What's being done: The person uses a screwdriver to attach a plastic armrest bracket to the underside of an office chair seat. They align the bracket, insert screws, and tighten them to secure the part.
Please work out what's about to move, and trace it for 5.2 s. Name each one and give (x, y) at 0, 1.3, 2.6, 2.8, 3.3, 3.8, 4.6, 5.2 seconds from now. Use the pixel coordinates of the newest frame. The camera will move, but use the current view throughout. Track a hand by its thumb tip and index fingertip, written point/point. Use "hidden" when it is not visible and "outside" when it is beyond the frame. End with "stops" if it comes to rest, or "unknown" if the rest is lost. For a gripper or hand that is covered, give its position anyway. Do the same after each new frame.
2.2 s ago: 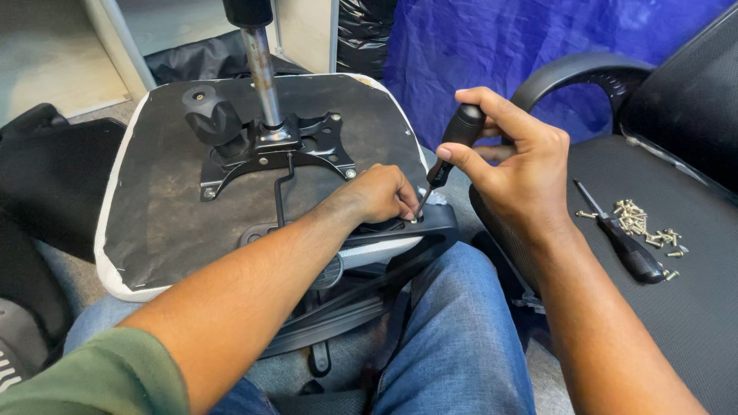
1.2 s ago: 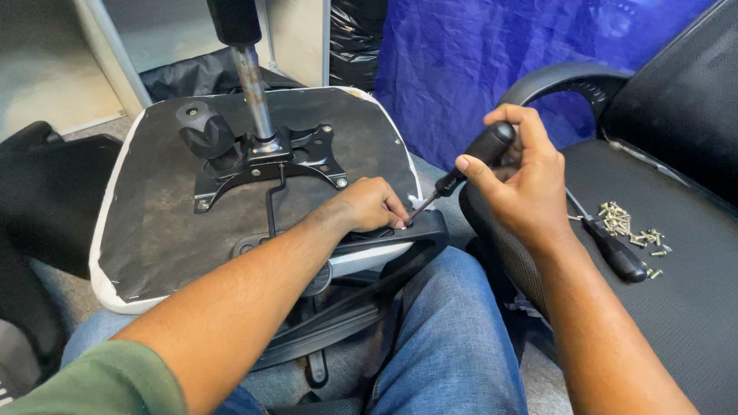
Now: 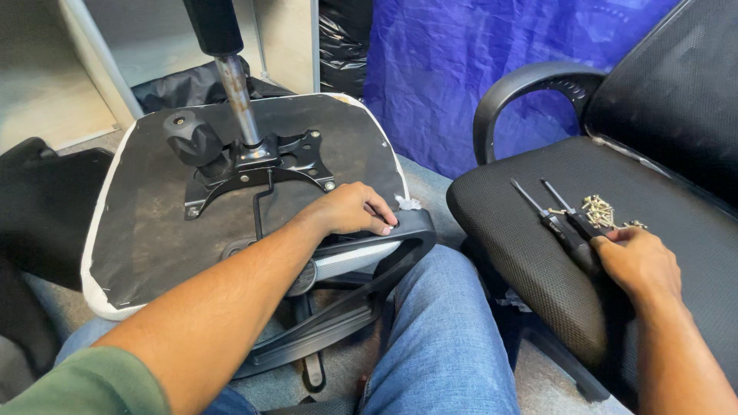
black screwdriver with ribbed handle: (586, 228) (406, 149) (399, 156) (404, 154) (407, 158) (387, 158) (371, 170) (371, 174)
left hand: (387, 235)/(395, 221) (383, 239)/(396, 219) (382, 240)/(399, 219) (383, 240)/(400, 219) (383, 244)/(399, 219) (383, 243)/(398, 220) (387, 249)/(393, 210) (382, 261)/(384, 223)
right hand: (597, 242)/(612, 235) (474, 132)/(497, 88) (432, 143)/(449, 106) (430, 149)/(436, 106) (436, 134)/(443, 112) (444, 137)/(437, 113) (452, 121)/(438, 128) (428, 116)/(425, 130)

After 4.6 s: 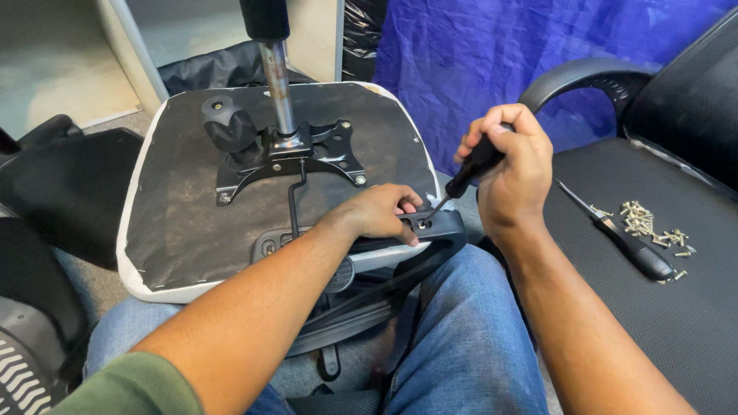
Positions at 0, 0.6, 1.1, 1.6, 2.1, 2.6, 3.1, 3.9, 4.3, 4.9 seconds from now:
black screwdriver with ribbed handle: (472, 168) (462, 170) (462, 165) (459, 162) (457, 163) (460, 164) (459, 163) (456, 166) (459, 162) (451, 161)
left hand: (413, 245)/(420, 206) (407, 257)/(410, 219) (448, 190)/(457, 173) (462, 188)/(451, 165) (459, 197)/(447, 176) (453, 185)/(469, 163) (460, 186)/(454, 162) (447, 182)/(462, 157) (458, 181)/(453, 155) (445, 173)/(461, 129)
right hand: (502, 118)/(486, 125) (475, 112)/(470, 126) (480, 100)/(468, 123) (478, 103)/(458, 111) (466, 127)/(470, 107) (482, 135)/(468, 114) (465, 130)/(473, 109) (476, 139)/(461, 116) (464, 132)/(466, 110) (461, 134)/(449, 106)

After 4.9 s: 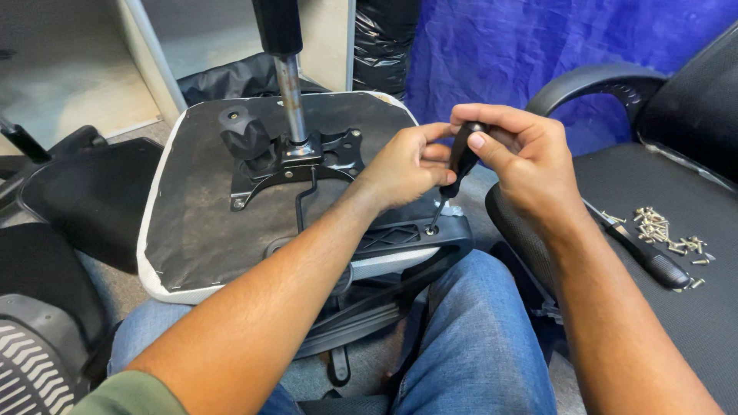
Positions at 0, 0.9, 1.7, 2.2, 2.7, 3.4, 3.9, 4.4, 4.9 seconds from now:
left hand: (453, 178)/(469, 135) (461, 184)/(476, 163) (468, 182)/(471, 151) (469, 190)/(455, 161) (460, 180)/(464, 148) (472, 182)/(457, 157) (468, 178)/(473, 152) (469, 187)/(452, 168) (474, 185)/(467, 159)
right hand: (469, 139)/(457, 112) (481, 138)/(464, 107) (476, 132)/(462, 107) (462, 123)/(457, 108) (477, 120)/(459, 104) (468, 122)/(463, 103) (470, 126)/(454, 108) (461, 131)/(451, 114) (463, 125)/(458, 111)

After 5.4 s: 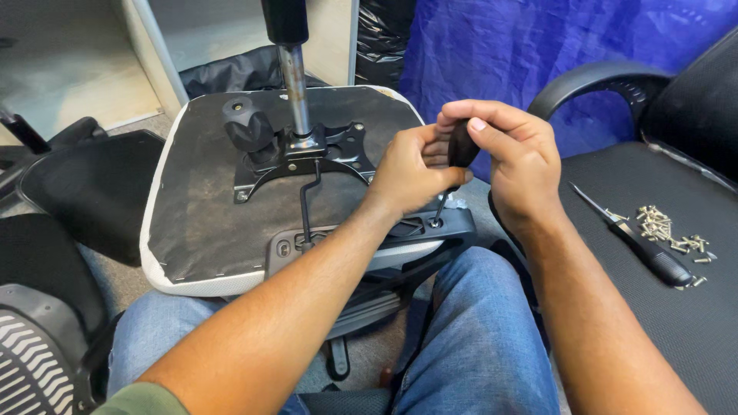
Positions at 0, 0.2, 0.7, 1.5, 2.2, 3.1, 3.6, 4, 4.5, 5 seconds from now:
left hand: (474, 177)/(471, 137) (465, 176)/(469, 145) (472, 177)/(453, 145) (477, 176)/(473, 143) (472, 172)/(476, 143) (481, 181)/(467, 146) (481, 180)/(478, 138) (476, 172)/(486, 138) (482, 181)/(464, 151) (482, 176)/(472, 142)
right hand: (474, 124)/(452, 110) (482, 126)/(457, 111) (464, 129)/(452, 110) (475, 131)/(465, 107) (480, 128)/(475, 111) (471, 127)/(479, 103) (471, 132)/(477, 106) (495, 133)/(478, 103) (466, 130)/(475, 105) (486, 118)/(481, 97)

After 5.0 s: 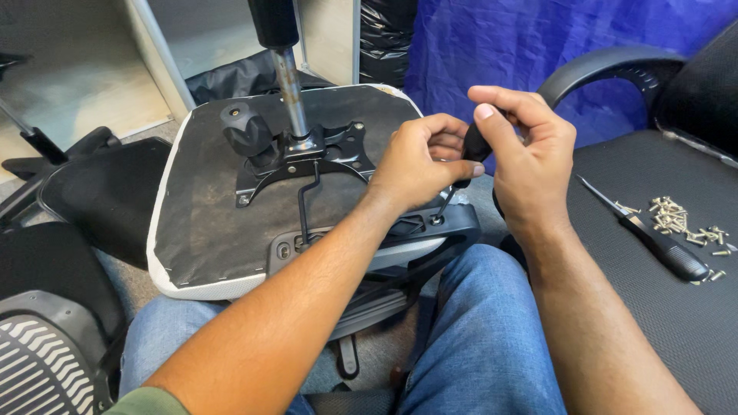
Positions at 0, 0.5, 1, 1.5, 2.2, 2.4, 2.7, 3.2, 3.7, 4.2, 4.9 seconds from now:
right hand: (483, 113)/(477, 92) (495, 112)/(485, 94) (476, 115)/(474, 97) (473, 111)/(471, 99) (474, 110)/(470, 92) (467, 114)/(470, 95) (494, 108)/(476, 89) (477, 110)/(468, 94) (470, 112)/(470, 98) (476, 106)/(468, 91) (482, 103)/(470, 91)

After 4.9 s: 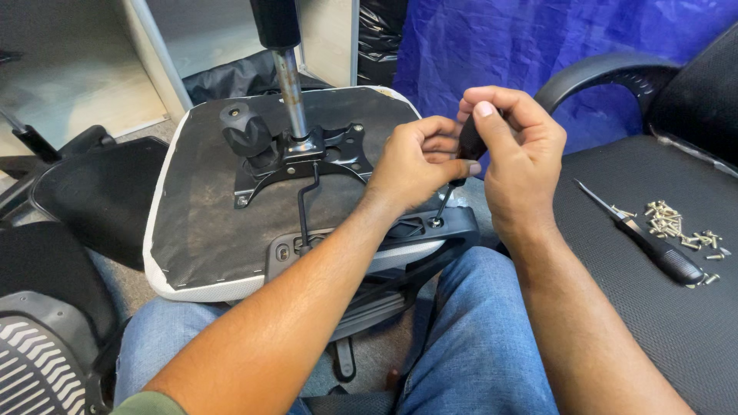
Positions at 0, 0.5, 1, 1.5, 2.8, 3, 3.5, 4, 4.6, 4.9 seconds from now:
right hand: (481, 107)/(469, 95) (487, 107)/(472, 95) (468, 110)/(472, 94) (488, 105)/(476, 88) (493, 103)/(468, 99) (491, 105)/(469, 98) (491, 107)/(475, 96) (478, 113)/(478, 95) (470, 116)/(471, 93) (498, 107)/(476, 94)

